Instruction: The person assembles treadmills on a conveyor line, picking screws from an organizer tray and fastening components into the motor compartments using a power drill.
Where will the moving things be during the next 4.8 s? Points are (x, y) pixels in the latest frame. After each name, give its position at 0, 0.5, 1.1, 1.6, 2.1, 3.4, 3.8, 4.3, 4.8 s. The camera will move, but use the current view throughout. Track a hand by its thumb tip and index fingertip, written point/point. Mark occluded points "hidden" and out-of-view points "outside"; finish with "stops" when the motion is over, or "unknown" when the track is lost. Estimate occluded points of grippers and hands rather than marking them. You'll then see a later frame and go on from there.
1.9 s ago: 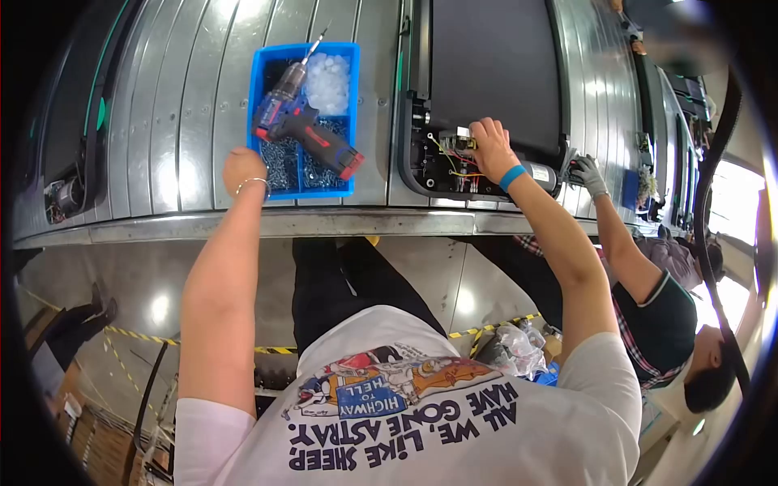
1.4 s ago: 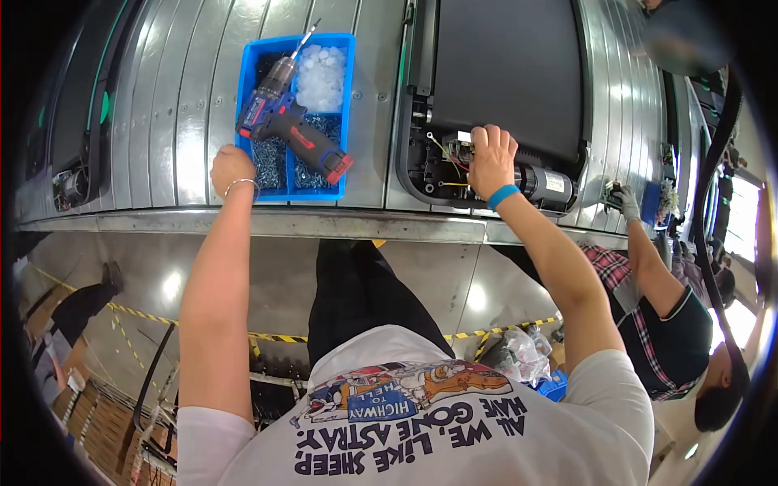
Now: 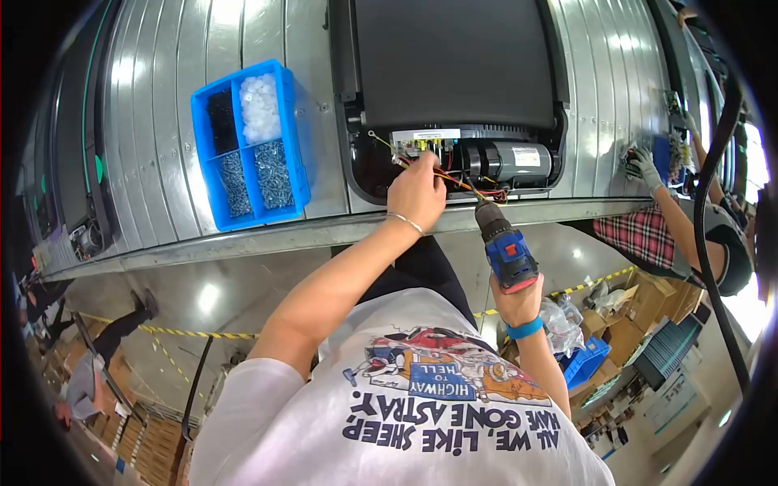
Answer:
blue and red cordless drill: (507, 249) (499, 225) (502, 203) (493, 174) (475, 250) (431, 226) (429, 181) (428, 226) (423, 280)
red and yellow motor wires: (455, 180) (450, 165) (450, 165) (450, 165) (438, 174) (442, 170) stops
left hand: (440, 179)/(435, 163) (446, 175)/(436, 128) (440, 158)/(428, 122) (423, 92)/(418, 86) (376, 157)/(387, 161) (389, 174)/(396, 162) (270, 162)/(278, 155) (280, 194)/(280, 189) (298, 197)/(297, 199)
right hand: (492, 276)/(498, 270) (494, 245)/(500, 228) (500, 227)/(509, 220) (502, 195)/(512, 191) (474, 280)/(479, 252) (431, 247)/(447, 234) (434, 204)/(453, 196) (431, 248)/(441, 232) (426, 310)/(430, 284)

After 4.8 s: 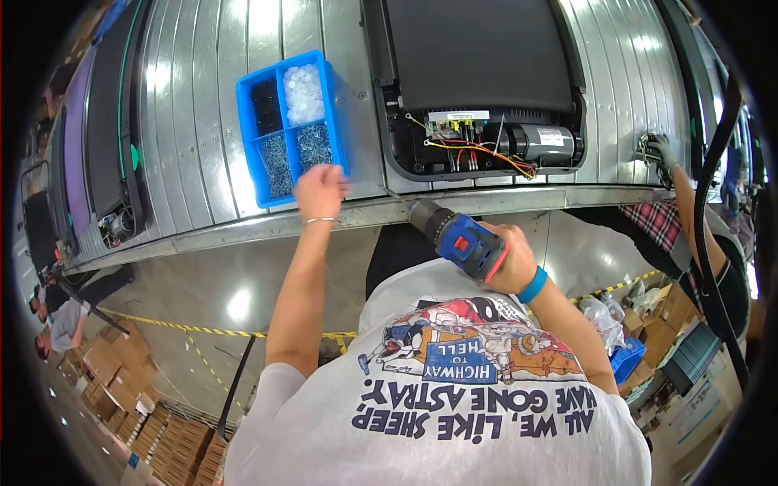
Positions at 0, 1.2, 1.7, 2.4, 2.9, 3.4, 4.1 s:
blue and red cordless drill: (463, 241) (489, 216) (491, 202) (500, 226) (492, 220) (484, 201) (523, 227)
green ground wire with ring terminal: (417, 123) (420, 123) (427, 139) (436, 154) (442, 153) (439, 154) (435, 156)
small silver screw: (344, 181) (429, 145) (422, 147) (437, 178) (442, 177) (435, 176) (444, 186)
left hand: (344, 168)/(342, 172) (404, 129)/(412, 114) (418, 145)/(411, 147) (435, 172)/(437, 171) (439, 175)/(443, 173) (447, 165)/(434, 159) (280, 178)/(280, 176)
right hand: (467, 266)/(471, 242) (486, 243)/(495, 225) (492, 230)/(496, 209) (510, 247)/(517, 223) (505, 238)/(517, 223) (502, 218)/(518, 206) (531, 248)/(533, 222)

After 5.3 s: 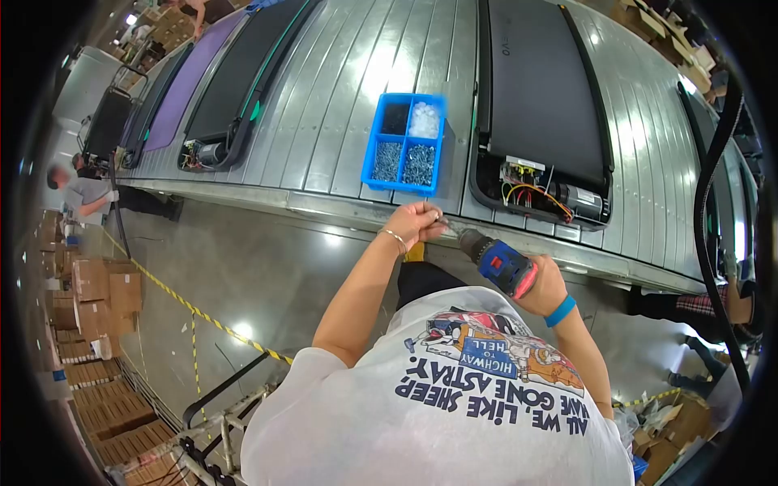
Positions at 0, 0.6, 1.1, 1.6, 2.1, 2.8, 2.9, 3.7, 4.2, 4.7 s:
blue and red cordless drill: (500, 262) (489, 181) (568, 176) (577, 168) (590, 166) (590, 166) (590, 166) (597, 187) (569, 241) (562, 213)
red and yellow motor wires: (535, 188) (535, 188) (535, 188) (535, 188) (524, 194) (559, 222) (553, 218) (546, 213) (549, 214) hidden
left hand: (437, 212)/(440, 214) (420, 115)/(421, 114) (433, 116)/(430, 119) (440, 119)/(436, 122) (461, 115)/(458, 114) (547, 212)/(547, 211) (541, 212)/(540, 208) (533, 206)/(534, 206) stops
right hand: (505, 286)/(508, 265) (486, 209)/(500, 190) (570, 197)/(578, 173) (575, 186)/(582, 169) (549, 214)/(547, 221) (557, 217)/(552, 218) (557, 216)/(551, 217) (591, 209)/(597, 197) (558, 263)/(564, 255) (551, 237)/(554, 241)

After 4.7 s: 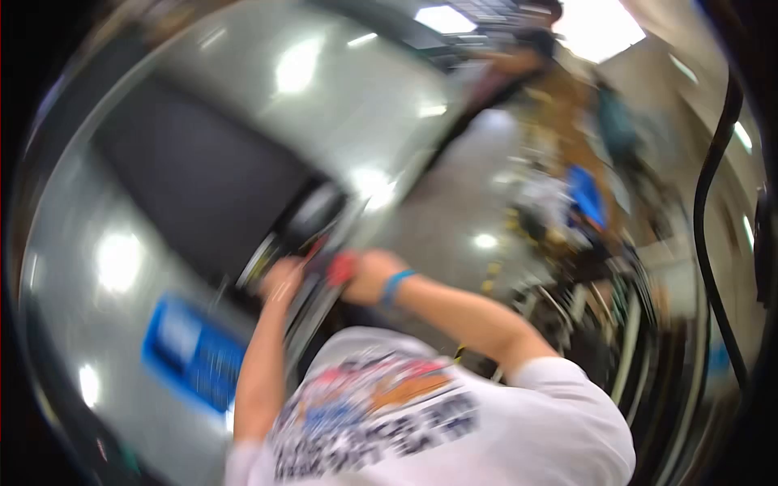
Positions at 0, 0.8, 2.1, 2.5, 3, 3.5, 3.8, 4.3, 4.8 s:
blue and red cordless drill: (331, 267) (311, 242) (303, 251) (303, 253) (301, 260) (300, 261) (297, 266) (284, 287) (339, 234)
left hand: (302, 266)/(301, 267) (291, 274)/(282, 276) (292, 279)/(283, 277) (289, 281)/(282, 280) (289, 286)/(280, 285) (290, 288)/(285, 285) (291, 289)/(282, 286) (285, 299)/(278, 289) (282, 296)/(280, 292)
right hand: (349, 288)/(353, 281) (335, 276)/(335, 265) (331, 268)/(334, 265) (330, 271)/(334, 267) (330, 273)/(332, 270) (331, 276)/(333, 269) (326, 276)/(329, 268) (315, 282)/(310, 274) (369, 248)/(361, 240)

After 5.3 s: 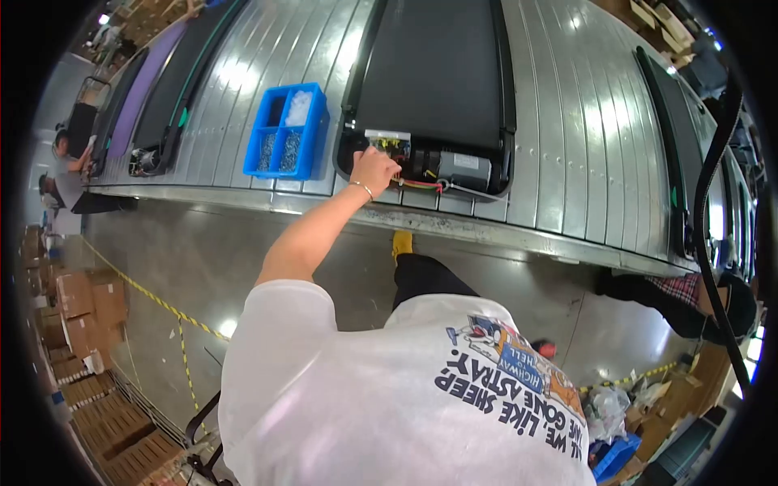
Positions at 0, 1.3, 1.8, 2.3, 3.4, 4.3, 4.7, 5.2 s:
blue and red cordless drill: (543, 350) (520, 332) (540, 353) (575, 386) (651, 333) (685, 287) (687, 299) (694, 298)
blue screw organizer tray: (286, 131) hidden hidden (527, 296) (648, 203) (648, 195) stops
left hand: (392, 165)/(392, 163) (488, 238)/(491, 249) (499, 254)/(503, 258) (525, 301)/(527, 298) (627, 227)/(631, 235) unknown
right hand: (528, 365)/(531, 363) (512, 349)/(516, 350) (534, 365)/(535, 368) (570, 397)/(570, 397) (647, 341)/(647, 341) (682, 289)/(681, 287) (684, 308)/(683, 308) (689, 303)/(691, 294)

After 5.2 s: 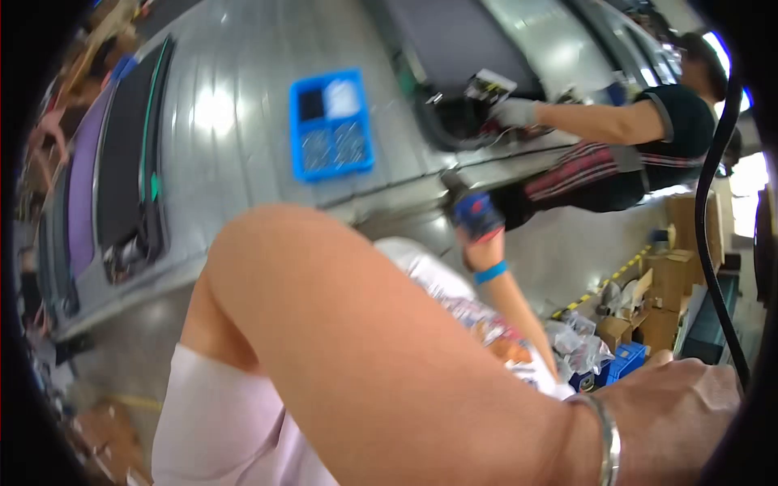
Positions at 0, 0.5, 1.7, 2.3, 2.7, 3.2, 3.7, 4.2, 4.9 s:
blue and red cordless drill: (473, 210) (367, 139) (323, 119) (371, 182) (399, 185) (425, 224) (436, 254) (374, 220) (289, 137)
small black screw: hidden hidden hidden hidden (316, 111) (359, 182) (366, 190) (344, 157) (282, 79)
right hand: (459, 227)/(455, 208) (360, 165)/(367, 151) (323, 144)/(332, 142) (365, 208)/(379, 202) (388, 203)/(398, 199) (420, 249)/(422, 233) (443, 277)/(452, 257) (375, 250)/(385, 233) (301, 154)/(303, 129)

